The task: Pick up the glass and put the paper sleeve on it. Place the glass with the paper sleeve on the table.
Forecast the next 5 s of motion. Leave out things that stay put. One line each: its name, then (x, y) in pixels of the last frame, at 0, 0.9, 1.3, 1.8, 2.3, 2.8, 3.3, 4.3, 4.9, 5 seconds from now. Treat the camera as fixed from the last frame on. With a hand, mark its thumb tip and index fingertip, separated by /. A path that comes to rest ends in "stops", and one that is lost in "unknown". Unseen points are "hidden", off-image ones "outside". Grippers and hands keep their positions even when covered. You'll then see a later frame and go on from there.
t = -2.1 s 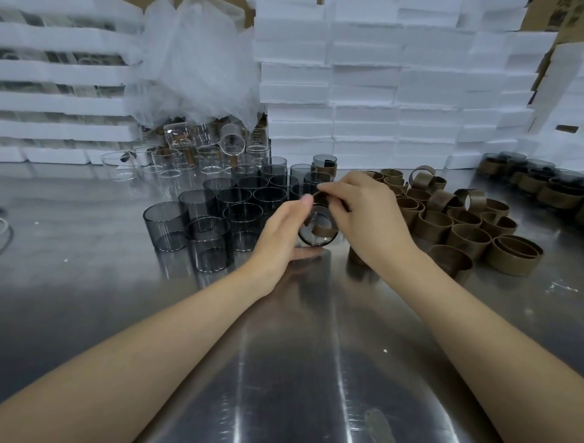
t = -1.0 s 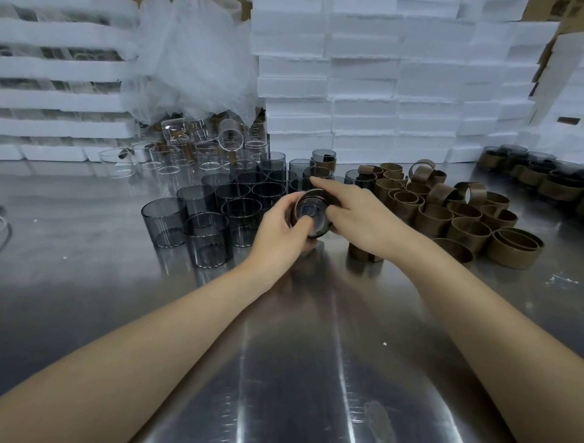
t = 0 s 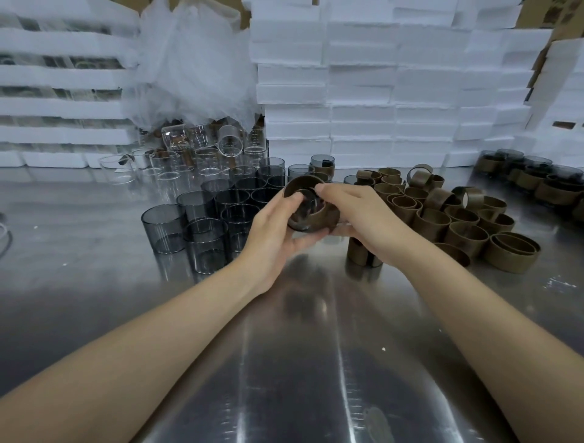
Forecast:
smoky ribbed glass: (310, 208) (308, 214) (312, 207) (312, 213) (317, 202) (321, 217) (316, 216) (345, 134) (346, 166) (345, 164)
brown paper sleeve: (311, 205) (308, 209) (312, 204) (313, 210) (317, 203) (321, 215) (316, 216) (346, 136) (346, 169) (344, 168)
left hand: (298, 197)/(313, 188) (296, 219)/(288, 183) (304, 212)/(301, 186) (300, 186)/(316, 202) (297, 183)/(320, 189) (336, 251)/(318, 192) (328, 237)/(314, 197) (348, 138)/(340, 129) (346, 163)/(339, 157) (344, 161)/(340, 149)
right hand: (312, 183)/(297, 196) (324, 195)/(315, 203) (319, 188)/(317, 199) (323, 180)/(301, 191) (336, 173)/(318, 167) (336, 178)/(311, 193) (350, 190)/(314, 193) (358, 122)/(358, 125) (354, 157)/(353, 159) (354, 157)/(351, 157)

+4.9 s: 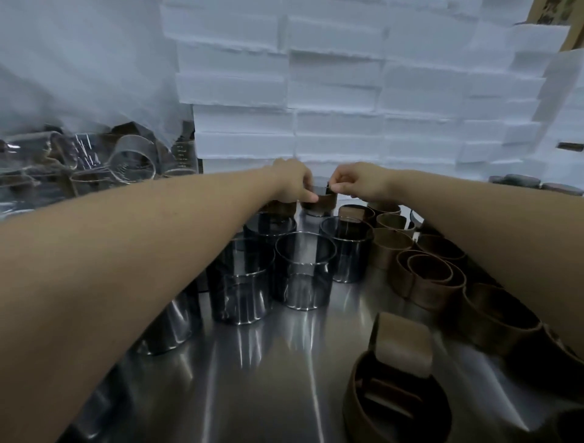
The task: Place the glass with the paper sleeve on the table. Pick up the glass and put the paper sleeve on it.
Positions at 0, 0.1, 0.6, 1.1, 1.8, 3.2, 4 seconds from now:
brown paper sleeve: (319, 203) (317, 201) (320, 205) (325, 214) stops
smoky ribbed glass: (306, 270) (306, 270) (306, 270) (306, 270) (274, 244) (247, 323) (296, 286)
left hand: (319, 194)/(309, 186) (316, 192)/(310, 173) (270, 176)/(294, 157) (213, 416)/(275, 401) (231, 291)/(205, 195) (298, 356)/(247, 278) (227, 306)/(242, 263)
right hand: (331, 186)/(330, 188) (332, 185)/(326, 186) (296, 166)/(283, 138) (315, 320)/(318, 245) (272, 328)/(265, 322) (246, 402)/(215, 285) (259, 373)/(266, 269)

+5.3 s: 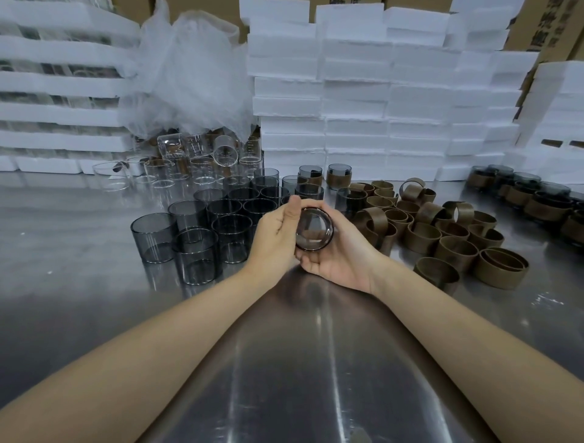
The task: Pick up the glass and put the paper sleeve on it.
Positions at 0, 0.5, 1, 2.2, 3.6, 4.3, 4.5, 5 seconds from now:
smoky ribbed glass: (312, 228) (310, 228) (306, 234) (314, 218) (334, 230) (301, 204) (308, 216) (309, 224)
left hand: (297, 194)/(321, 203) (335, 227)/(324, 203) (292, 192)/(313, 208) (307, 202)/(314, 202) (347, 239)/(326, 229) (306, 204)/(303, 211) (326, 224)/(306, 213) (317, 205)/(333, 213)
right hand: (315, 201)/(289, 230) (317, 202)/(292, 218) (309, 205)/(283, 225) (325, 201)/(302, 200) (366, 192)/(326, 202) (318, 219)/(317, 192) (300, 243)/(307, 189) (297, 254)/(300, 194)

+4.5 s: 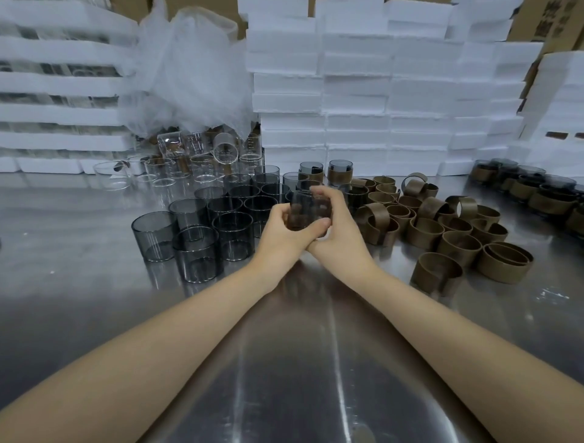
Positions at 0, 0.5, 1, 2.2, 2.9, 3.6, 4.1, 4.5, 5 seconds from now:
smoky ribbed glass: (308, 212) (309, 220) (317, 209) (311, 213) (312, 217) (315, 220) (312, 218) (317, 222) (318, 211)
brown paper sleeve: (380, 232) (380, 232) (380, 232) (380, 232) (373, 221) (363, 192) (344, 181) (330, 191) (320, 202)
left hand: (328, 221)/(307, 210) (317, 201)/(334, 209) (314, 202)/(306, 196) (306, 196)/(308, 191) (305, 199)/(313, 204) (309, 198)/(317, 209) (304, 205)/(311, 197) (314, 211)/(317, 201) (311, 209)/(319, 198)
right hand: (301, 240)/(307, 185) (298, 250)/(301, 191) (305, 236)/(317, 173) (293, 236)/(305, 209) (371, 231)/(376, 215) (370, 193)/(369, 197) (343, 189)/(350, 184) (322, 204)/(330, 170) (319, 220)/(312, 177)

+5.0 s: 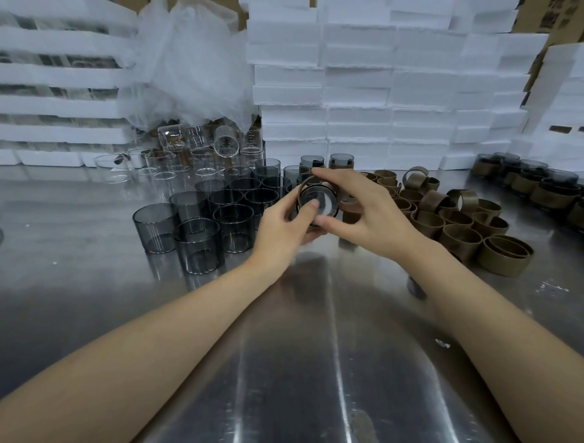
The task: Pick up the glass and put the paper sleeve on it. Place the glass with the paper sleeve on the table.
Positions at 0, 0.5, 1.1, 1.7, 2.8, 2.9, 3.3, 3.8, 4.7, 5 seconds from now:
smoky ribbed glass: (318, 203) (318, 207) (322, 212) (322, 196) (322, 195) (322, 194) (330, 212) (321, 213) (312, 210) (338, 164)
brown paper sleeve: (320, 193) (319, 201) (323, 209) (321, 194) (322, 198) (322, 197) (330, 203) (321, 214) (312, 212) (336, 168)
left hand: (312, 201)/(320, 190) (312, 210)/(318, 190) (310, 218)/(308, 190) (306, 187)/(319, 189) (299, 177)/(316, 194) (299, 178)/(318, 192) (339, 233)/(323, 184) (322, 243)/(322, 189) (315, 232)/(301, 180) (313, 227)/(316, 193)
right hand: (319, 211)/(313, 169) (335, 197)/(323, 186) (342, 208)/(328, 188) (332, 177)/(315, 181) (341, 173)/(316, 179) (340, 174)/(316, 180) (343, 187)/(326, 171) (340, 189)/(312, 192) (308, 203)/(313, 197) (335, 157)/(345, 163)

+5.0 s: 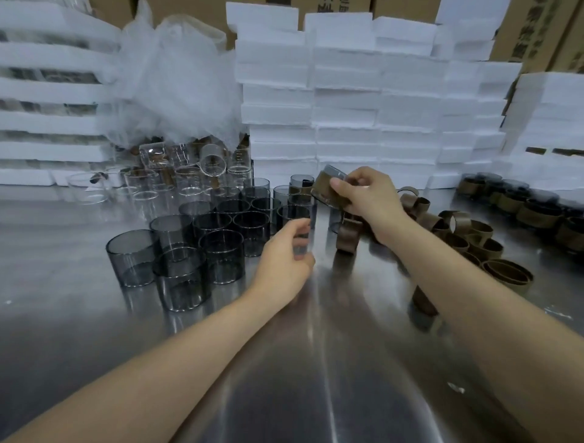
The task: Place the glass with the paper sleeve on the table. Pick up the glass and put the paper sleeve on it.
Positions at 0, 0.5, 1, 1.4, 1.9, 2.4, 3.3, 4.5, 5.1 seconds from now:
smoky ribbed glass: (332, 186) (322, 186) (314, 186) (321, 188) stops
brown paper sleeve: (330, 191) (321, 190) (313, 191) (321, 193) stops
smoky ribbed glass: (297, 219) (297, 219) (297, 219) (295, 225) (292, 233) (329, 224) (315, 240) stops
left hand: (307, 253)/(310, 216) (317, 252)/(336, 234) (316, 254)/(332, 247) (307, 247)/(311, 235) (298, 246)/(299, 226) (334, 244)/(299, 194) (303, 219)/(306, 223) (331, 262)/(316, 222) (299, 229)/(311, 221)
right hand: (329, 179)/(340, 185) (322, 182)/(329, 184) (326, 176)/(318, 169) (320, 244)/(311, 237) (318, 251)/(320, 228) (310, 251)/(328, 205) (304, 269)/(307, 216) (302, 273)/(301, 225) (307, 273)/(305, 224)

